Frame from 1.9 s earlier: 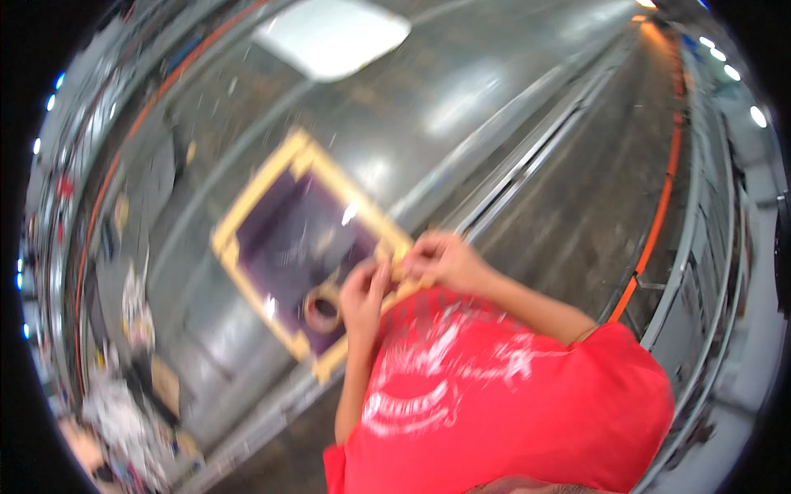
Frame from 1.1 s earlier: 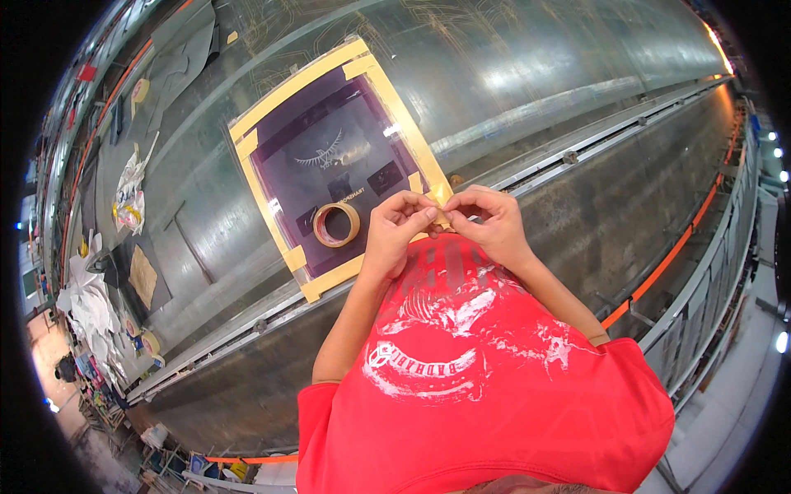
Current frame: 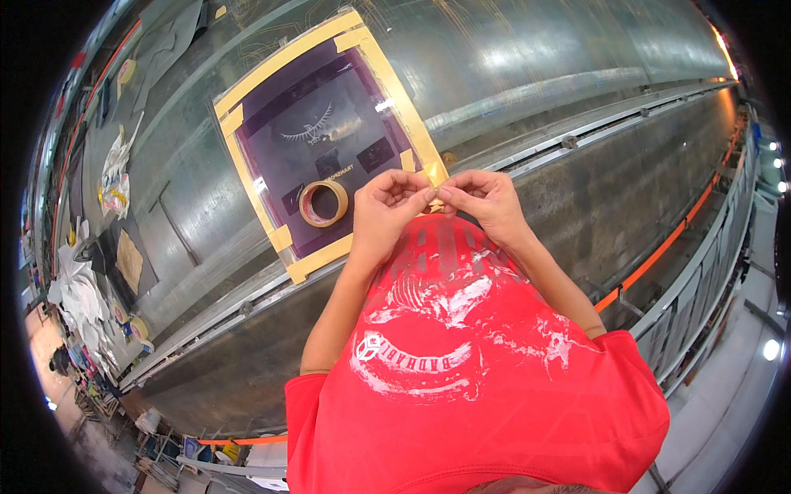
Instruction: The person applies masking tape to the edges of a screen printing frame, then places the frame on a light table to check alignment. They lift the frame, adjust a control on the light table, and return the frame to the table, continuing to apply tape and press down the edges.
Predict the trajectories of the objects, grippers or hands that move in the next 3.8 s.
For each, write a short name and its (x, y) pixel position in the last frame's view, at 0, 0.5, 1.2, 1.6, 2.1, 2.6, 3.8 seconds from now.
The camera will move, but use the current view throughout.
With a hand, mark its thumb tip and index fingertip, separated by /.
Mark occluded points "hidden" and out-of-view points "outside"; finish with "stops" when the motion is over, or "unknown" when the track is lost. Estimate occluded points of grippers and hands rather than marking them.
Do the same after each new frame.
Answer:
short strip of masking tape: (434, 180) (447, 183) (439, 172) (413, 179) (409, 181) (425, 175) (440, 174)
left hand: (427, 190)/(424, 185) (441, 189)/(441, 181) (436, 143)/(440, 130) (416, 180)/(411, 177) (410, 185)/(411, 178) (429, 197)/(419, 178) (443, 215)/(444, 178)
right hand: (445, 192)/(440, 189) (466, 162)/(445, 181) (474, 163)/(465, 164) (441, 172)/(439, 170) (435, 176)/(435, 166) (435, 175)/(436, 167) (446, 181)/(449, 171)

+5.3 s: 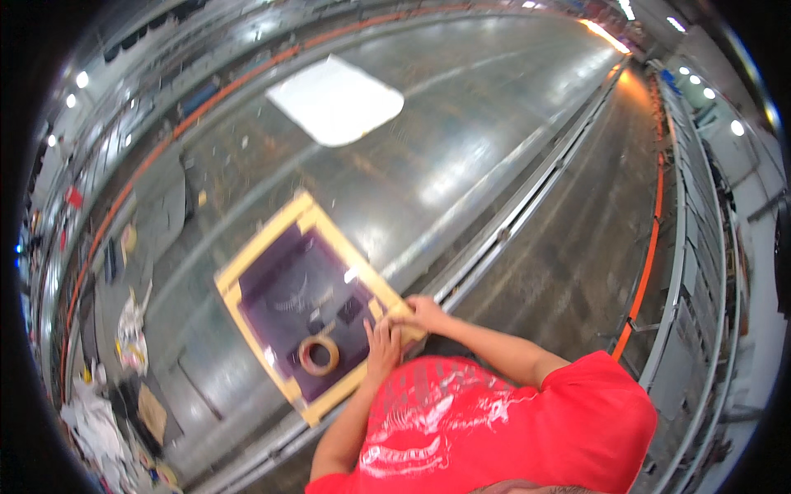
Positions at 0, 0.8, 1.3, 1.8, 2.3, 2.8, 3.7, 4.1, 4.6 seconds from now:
left hand: (411, 339)/(396, 324) (422, 339)/(402, 326) (419, 341)/(400, 313) (417, 341)/(400, 310) (411, 344)/(392, 320) (415, 337)/(389, 326) (333, 391)/(331, 389) (297, 384)/(298, 377) (307, 383)/(304, 372)
right hand: (393, 317)/(405, 308) (411, 323)/(405, 311) (409, 315)/(402, 304) (406, 317)/(400, 308) (388, 306)/(401, 307) (405, 300)/(396, 304) (356, 379)/(352, 374) (313, 373)/(304, 359) (311, 369)/(314, 365)

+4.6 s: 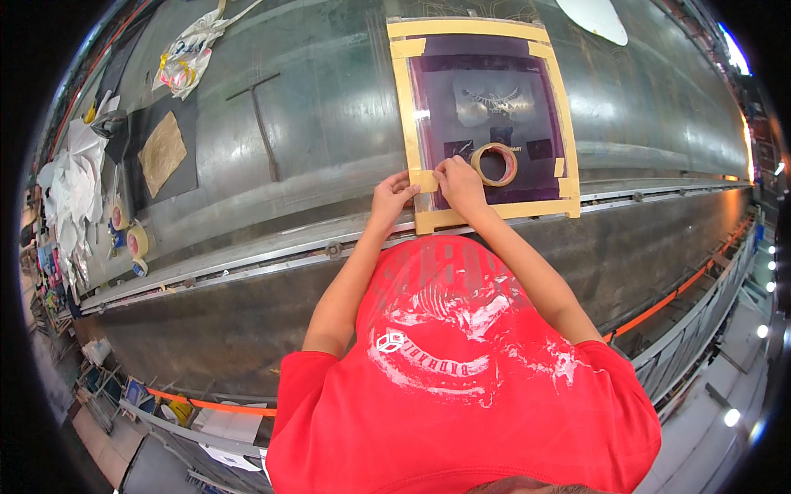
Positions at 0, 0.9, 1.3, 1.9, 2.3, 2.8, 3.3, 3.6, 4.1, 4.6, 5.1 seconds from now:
short strip of masking tape: (423, 182) (417, 182) (425, 186) (415, 190) (397, 188) (393, 187) (393, 187) (396, 185) (388, 163) (389, 188) (419, 200)
left hand: (418, 186)/(411, 172) (417, 185)/(411, 185) (420, 180)/(416, 192) (412, 188)/(412, 192) (387, 184)/(387, 190) (398, 175)/(393, 178) (401, 178)/(399, 180) (404, 174)/(405, 178) (391, 154)/(389, 154) (377, 181)/(369, 170) (407, 199)/(382, 161)
right hand: (436, 173)/(442, 172) (432, 189)/(436, 187) (431, 198)/(433, 184) (434, 198)/(432, 168) (436, 199)/(432, 167) (408, 207)/(421, 184) (404, 237)/(410, 223) (410, 229)/(418, 220) (418, 227)/(423, 223) (404, 233)/(407, 222) (434, 188)/(415, 211)

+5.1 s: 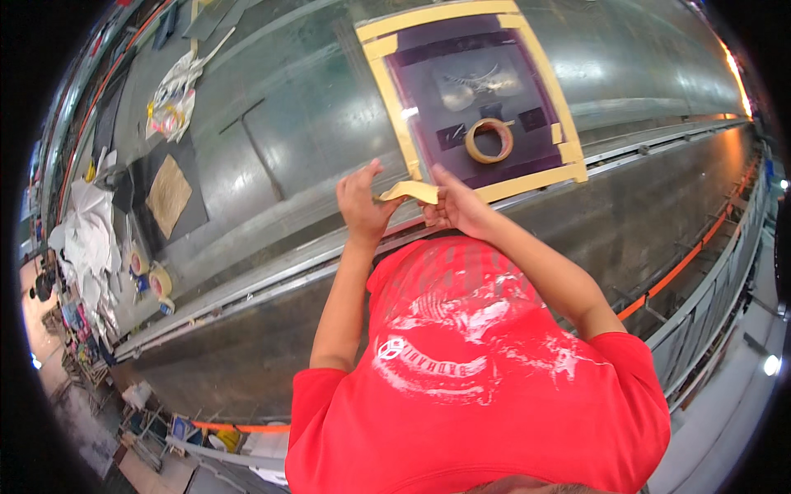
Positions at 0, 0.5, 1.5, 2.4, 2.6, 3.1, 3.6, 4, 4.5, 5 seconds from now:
short strip of masking tape: (410, 191) (430, 167) (419, 190) (419, 191) (419, 190) (427, 184) (429, 186) (435, 187) stops
left hand: (404, 193)/(372, 163) (397, 210)/(378, 181) (403, 198)/(404, 204) (399, 201)/(395, 198) (390, 188)/(381, 186) (422, 171)/(418, 169) (426, 173)/(419, 152) (427, 171)/(425, 168) (430, 183)/(430, 180) (428, 174)/(426, 168)
right hand: (430, 178)/(418, 204) (446, 167)/(454, 167) (436, 186)/(444, 157) (446, 200)/(445, 172) (442, 198)/(446, 180) (433, 179)/(432, 172) (436, 164)/(432, 168) (437, 171)/(435, 163) (449, 185)/(448, 176) (442, 177)/(436, 169)

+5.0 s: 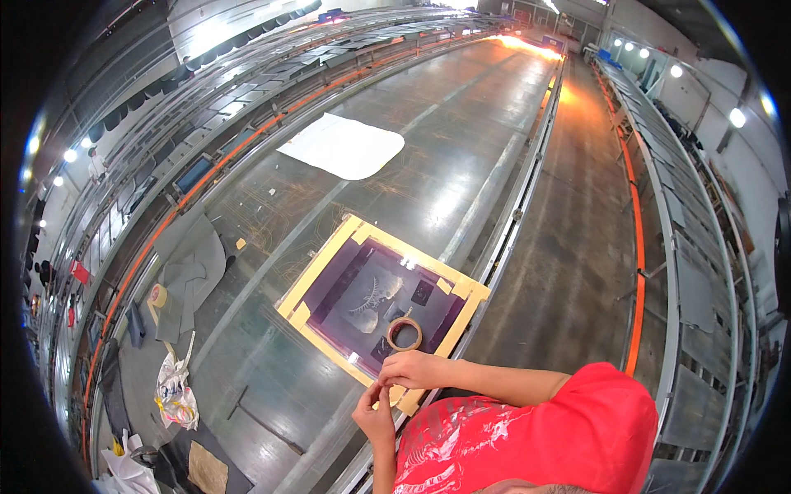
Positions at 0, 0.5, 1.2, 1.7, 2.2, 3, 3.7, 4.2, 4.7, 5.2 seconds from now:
short strip of masking tape: (392, 395) (391, 390) (377, 378) (383, 372) (388, 388) (387, 390) (387, 384) (405, 373) stops
left hand: (382, 386)/(379, 383) (379, 382)/(377, 380) (374, 378)/(376, 372) (378, 376)/(379, 367) (383, 379)/(385, 376) (374, 388)/(374, 383) (337, 406)/(337, 402) (391, 386)/(394, 386) (398, 381)/(395, 383) (403, 380)/(399, 382)
right hand: (389, 383)/(383, 381) (389, 380)/(388, 374) (388, 376)/(386, 373) (391, 367)/(387, 372) (391, 375)/(389, 378) (384, 384)/(384, 379) (395, 391)/(393, 373) (414, 373)/(417, 366) (413, 372)/(419, 368) (418, 390)/(416, 373)

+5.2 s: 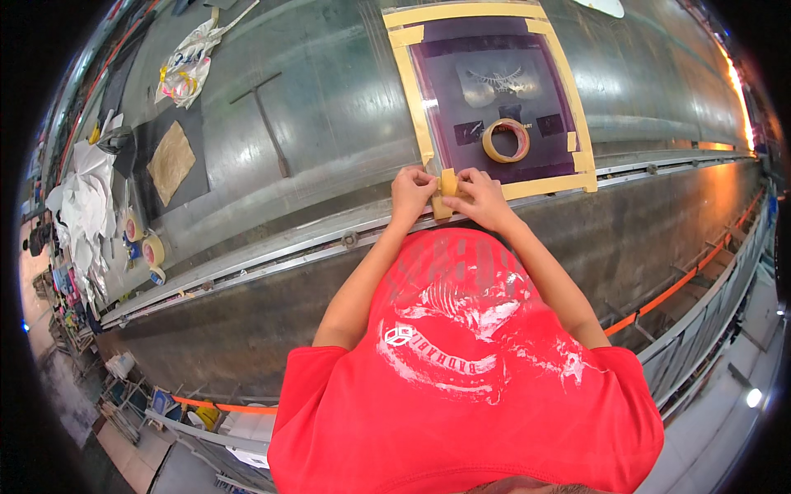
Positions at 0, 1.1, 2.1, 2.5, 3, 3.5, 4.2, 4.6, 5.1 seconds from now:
roll of masking tape: (506, 141) (506, 141) (506, 141) (506, 141) (506, 141) (506, 141) (532, 144) (374, 133) (248, 173)
left hand: (436, 181)/(430, 179) (427, 182)/(419, 182) (403, 191)/(398, 188) (435, 196)/(427, 184) (441, 192)/(437, 190) (438, 191)/(435, 192) (442, 184)/(428, 153) (369, 152)/(357, 147) (293, 146)/(278, 147)
right hand: (447, 205)/(456, 187) (446, 186)/(443, 168) (470, 182)/(470, 166) (573, 157)/(583, 149) (584, 154)/(585, 153) (582, 163)/(580, 157) (504, 179)/(519, 154) (499, 149)/(509, 123) (568, 121)/(564, 133)

